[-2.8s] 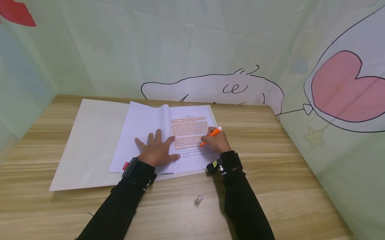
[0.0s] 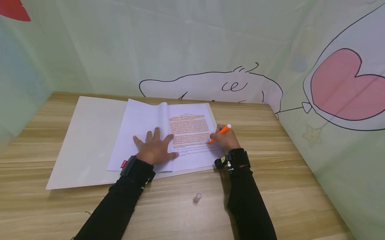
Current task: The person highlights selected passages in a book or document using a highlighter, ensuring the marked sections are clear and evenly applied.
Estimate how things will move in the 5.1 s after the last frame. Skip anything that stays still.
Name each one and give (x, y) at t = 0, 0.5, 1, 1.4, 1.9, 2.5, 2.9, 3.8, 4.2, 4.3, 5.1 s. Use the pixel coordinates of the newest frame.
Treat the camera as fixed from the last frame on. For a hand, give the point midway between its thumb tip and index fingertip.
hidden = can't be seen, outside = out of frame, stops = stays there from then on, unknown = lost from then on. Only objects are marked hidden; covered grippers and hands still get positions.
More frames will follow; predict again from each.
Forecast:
orange highlighter: (220, 133) (222, 133) (224, 133) (226, 133) (215, 130) (192, 138) stops
right hand: (207, 136) (209, 137) (211, 136) (211, 136) (199, 133) (178, 140) stops

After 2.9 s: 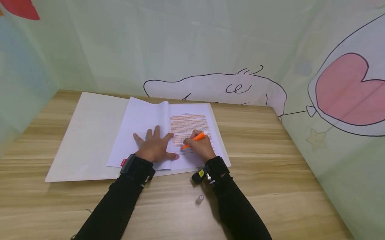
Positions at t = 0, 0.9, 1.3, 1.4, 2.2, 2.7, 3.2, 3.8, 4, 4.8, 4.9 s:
orange highlighter: (195, 140) (194, 140) (193, 141) (192, 141) (194, 140) (195, 140) (197, 139) (199, 139) (200, 139) (204, 138) (204, 138)
right hand: (181, 141) (180, 142) (180, 142) (180, 142) (182, 142) (183, 142) (185, 141) (186, 141) (188, 141) (191, 140) (191, 140)

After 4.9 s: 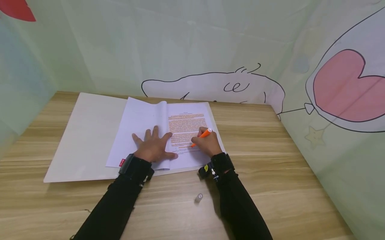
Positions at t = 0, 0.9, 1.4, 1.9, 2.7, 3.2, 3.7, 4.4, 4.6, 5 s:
orange highlighter: (202, 137) (205, 137) (207, 136) (210, 135) (213, 135) (215, 135) (221, 134) (196, 137) (191, 140) (188, 141)
right hand: (189, 139) (193, 139) (195, 139) (197, 138) (200, 138) (202, 138) (206, 136) (182, 138) (177, 140) (174, 143)

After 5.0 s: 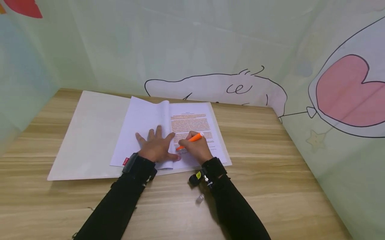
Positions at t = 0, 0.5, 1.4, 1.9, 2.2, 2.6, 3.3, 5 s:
orange highlighter: (190, 141) (188, 142) (189, 142) (190, 143) (190, 142) (191, 142) (193, 141) (199, 140)
right hand: (177, 143) (175, 144) (175, 144) (177, 144) (178, 144) (179, 144) (181, 144) (186, 142)

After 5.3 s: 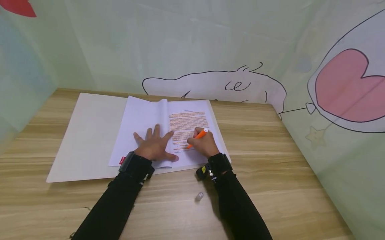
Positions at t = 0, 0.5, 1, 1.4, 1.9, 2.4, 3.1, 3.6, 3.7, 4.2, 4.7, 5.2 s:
orange highlighter: (198, 138) (203, 137) (198, 137) (192, 139) (187, 140) (186, 141) (185, 141) (186, 142) (187, 141) (189, 140) (190, 140) (192, 139)
right hand: (185, 141) (189, 139) (184, 138) (180, 141) (175, 142) (173, 143) (173, 144) (174, 144) (174, 144) (176, 143) (178, 143) (179, 143)

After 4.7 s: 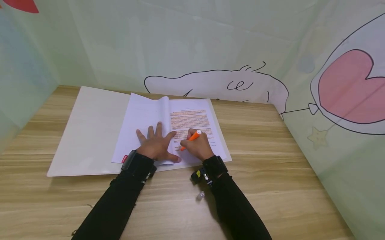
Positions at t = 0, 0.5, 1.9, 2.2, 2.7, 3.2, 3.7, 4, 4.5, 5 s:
orange highlighter: (192, 139) (194, 138) (212, 127) (240, 118) (251, 114) (274, 113) (277, 113) (278, 113) (272, 114) (258, 115)
small clear highlighter cap: (200, 196) (200, 196) (200, 196) (200, 196) (200, 196) (200, 196) (200, 196) (198, 181) (194, 152) (190, 120)
right hand: (179, 142) (181, 142) (195, 128) (219, 115) (230, 109) (250, 106) (253, 105) (253, 106) (249, 106) (237, 111)

